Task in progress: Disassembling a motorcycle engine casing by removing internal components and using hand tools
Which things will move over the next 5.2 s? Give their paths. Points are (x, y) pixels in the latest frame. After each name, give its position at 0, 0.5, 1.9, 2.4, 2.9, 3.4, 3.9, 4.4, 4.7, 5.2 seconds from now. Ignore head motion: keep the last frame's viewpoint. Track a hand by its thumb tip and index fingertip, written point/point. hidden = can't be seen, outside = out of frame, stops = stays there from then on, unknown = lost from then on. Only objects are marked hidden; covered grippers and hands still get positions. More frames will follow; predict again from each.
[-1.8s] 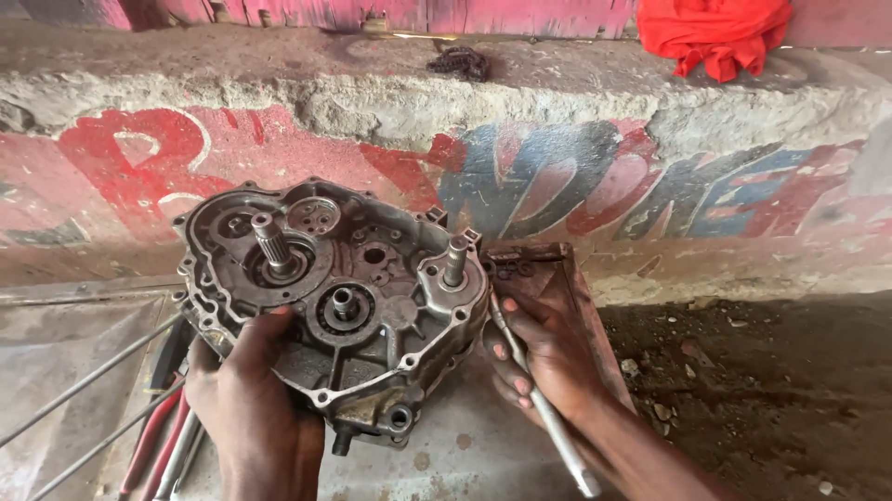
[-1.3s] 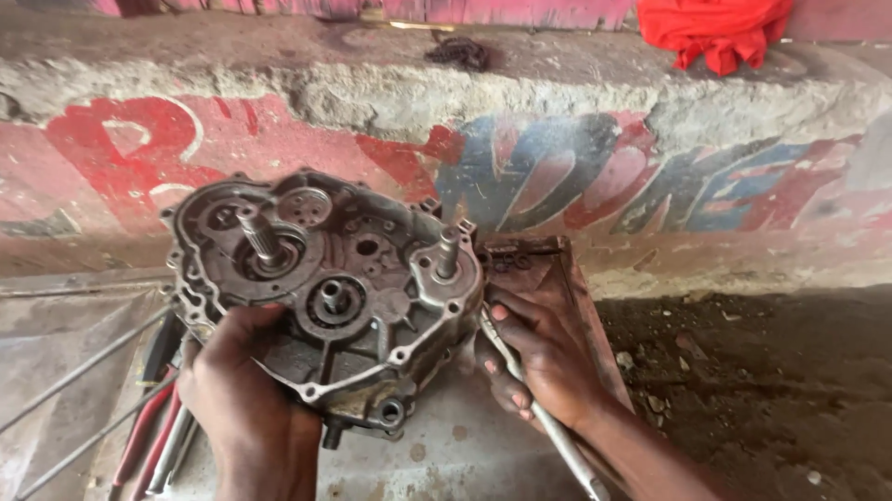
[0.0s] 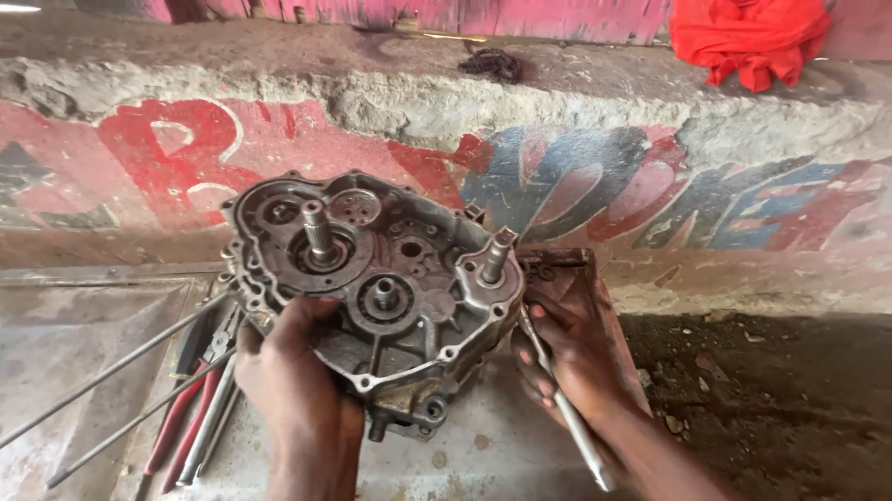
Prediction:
steel extension bar: (555, 388) (560, 384) (568, 397) (569, 384) (575, 402) (596, 364) (586, 403) (590, 389) (582, 388) (576, 390)
left hand: (327, 304)/(288, 306) (320, 295)/(278, 284) (318, 303)/(269, 282) (312, 290)/(271, 279) (331, 297)/(290, 293) (334, 288)/(321, 278) (322, 286)/(329, 260) (330, 282)/(330, 274) (334, 282)/(327, 269) (333, 296)/(311, 277)
right hand: (534, 317)/(517, 294) (528, 319)/(504, 299) (541, 327)/(515, 300) (543, 317)/(519, 288) (541, 327)/(534, 290) (582, 311)/(561, 275) (550, 331)/(529, 304) (562, 308)/(539, 279) (558, 297)/(534, 281) (504, 272)/(480, 275)

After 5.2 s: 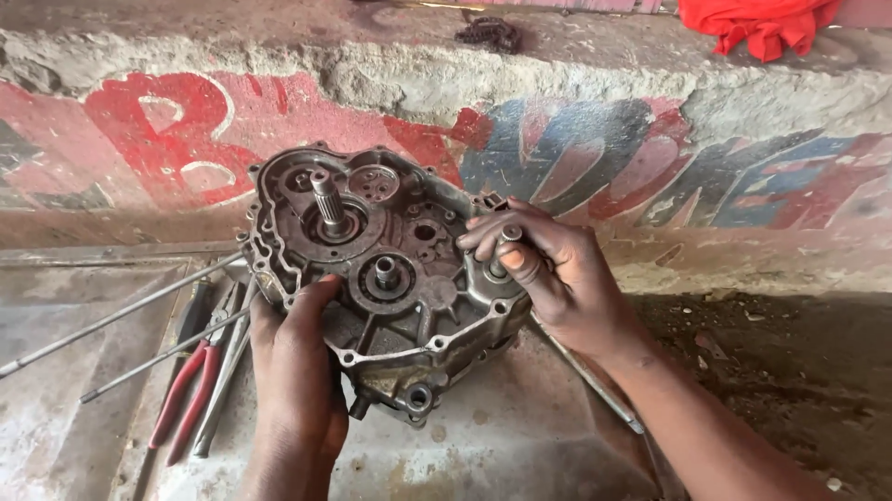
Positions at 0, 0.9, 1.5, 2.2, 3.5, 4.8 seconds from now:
left hand: (330, 280)/(308, 262) (319, 284)/(311, 275) (320, 280)/(308, 265) (308, 279)/(304, 259) (315, 277)/(315, 262) (227, 361)/(211, 365)
right hand: (503, 255)/(480, 258) (497, 242)/(472, 255) (499, 248)/(481, 242) (520, 223)/(484, 215) (533, 248)/(521, 254) (548, 239)/(529, 276)

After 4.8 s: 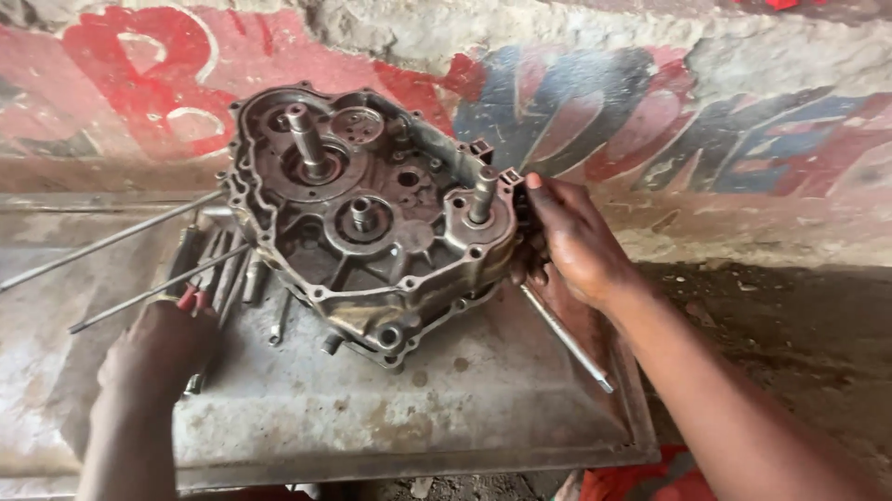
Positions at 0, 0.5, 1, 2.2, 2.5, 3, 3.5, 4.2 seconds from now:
red-handled pliers: (198, 296) (192, 336) hidden (687, 219) (602, 282) (595, 355) (570, 282) (561, 300)
left hand: (209, 299)/(196, 305) (155, 323)/(135, 388) unknown
right hand: (527, 181)/(508, 220) (536, 167)/(518, 207) (588, 142)/(556, 153) (866, 121)/(775, 87) (706, 186)/(608, 205) (663, 270)/(585, 286) (669, 230)/(587, 240) (644, 220)/(580, 223)

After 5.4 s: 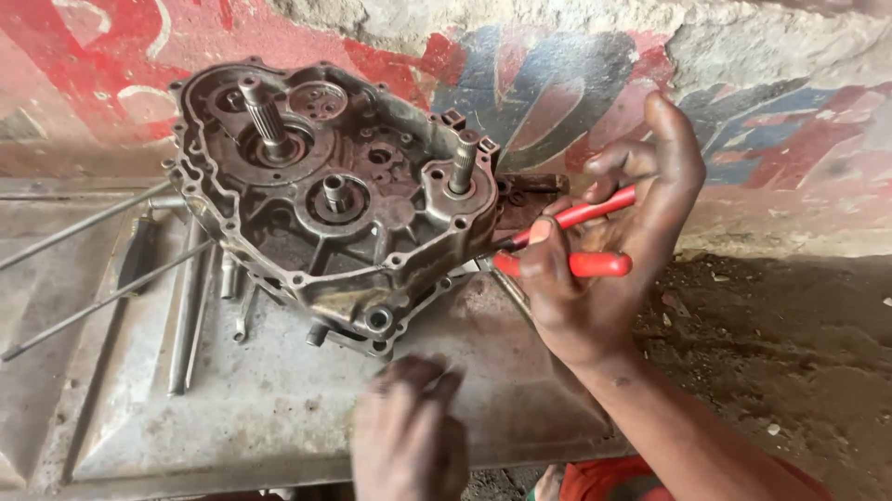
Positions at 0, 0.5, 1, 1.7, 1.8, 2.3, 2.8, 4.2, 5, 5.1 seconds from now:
red-handled pliers: (544, 244) (544, 239) (551, 223) (550, 228) (563, 232) (553, 233) (649, 143) (570, 147) (545, 124) (553, 147)
left hand: (422, 406)/(441, 372) (391, 325)/(446, 273) (380, 321)/(423, 297) (390, 322)/(430, 300) (393, 323)/(434, 303) (390, 319)/(428, 311) (411, 320)/(425, 311) (426, 306)/(433, 304) stops
right hand: (545, 215)/(650, 106) (562, 206)/(640, 104) (603, 171)/(652, 127) (599, 191)/(596, 194) (598, 195)/(598, 201) (607, 211)/(656, 124) (808, 110)/outside (656, 115)/(668, 52) (594, 88)/(581, 37) (620, 113)/(621, 68)

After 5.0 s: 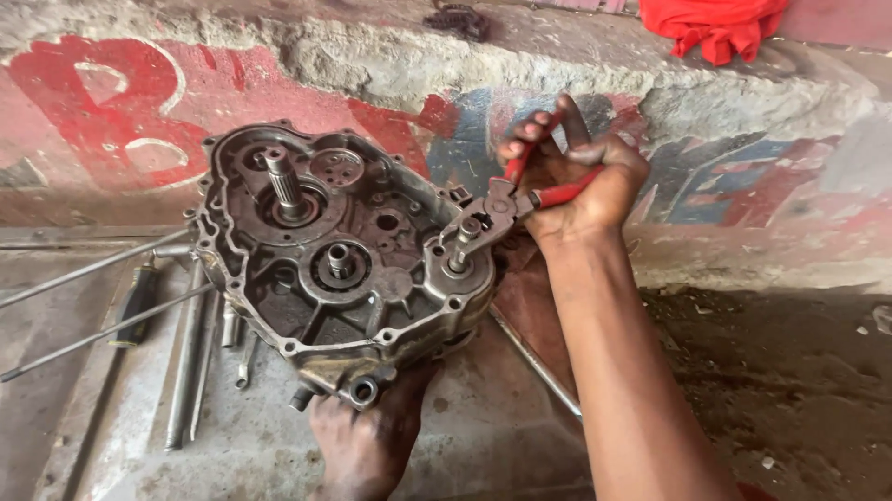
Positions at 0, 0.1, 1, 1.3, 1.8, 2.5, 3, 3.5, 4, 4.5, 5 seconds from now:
red-handled pliers: (537, 184) (544, 205) (527, 186) (570, 254) (538, 194) (511, 176) (534, 197) (549, 209) (617, 234) (544, 260) (575, 229)
left hand: (426, 359)/(434, 352) (427, 357)/(434, 355) (427, 354)/(433, 354) (429, 352)/(434, 352) (429, 356)/(431, 354) (427, 351)/(435, 348) (436, 391)/(437, 408) (191, 347)/(203, 314) (249, 303)/(274, 347) (274, 305)/(277, 283) (265, 306)/(266, 287)
right hand: (581, 154)/(566, 109) (605, 177)/(604, 137) (571, 157)/(557, 123) (712, 257)/(777, 208) (602, 174)/(610, 133) (549, 143)/(530, 100) (580, 161)/(556, 139) (597, 179)/(584, 153) (674, 185)/(687, 143) (582, 225)/(577, 224) (634, 204)/(619, 220)

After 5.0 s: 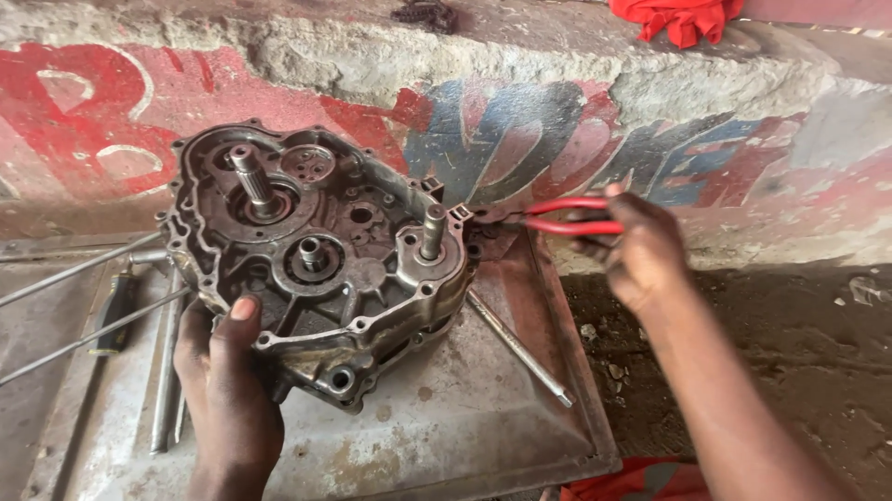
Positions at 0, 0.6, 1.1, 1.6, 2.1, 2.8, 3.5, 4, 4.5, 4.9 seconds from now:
grey metal engine crankcase: (316, 255) (320, 257) (319, 259) (317, 259) (320, 241) (319, 242) (313, 246) (315, 241) (301, 242) (312, 243)
steel extension bar: (511, 340) (511, 340) (486, 312) (520, 273) (549, 310) (521, 315) (494, 341) (494, 336) (487, 335) (510, 328)
red-handled pliers: (546, 217) (520, 285) (503, 283) stops
left hand: (248, 305)/(250, 288) (250, 308)/(254, 306) (252, 309)/(257, 307) (252, 313)/(250, 289) (284, 288)/(250, 294) (286, 293)/(238, 297) (283, 293)/(240, 298) (277, 293)/(240, 290) (257, 293)/(226, 296) (261, 294)/(241, 298)
right hand: (608, 191)/(594, 208) (534, 294)/(535, 284) (509, 331)/(496, 323) (501, 282)/(490, 254) (523, 288)/(514, 247) (501, 289)/(504, 258) (475, 312)/(476, 272) (469, 302)/(456, 263) (459, 302)/(444, 270) (487, 314)/(489, 275)

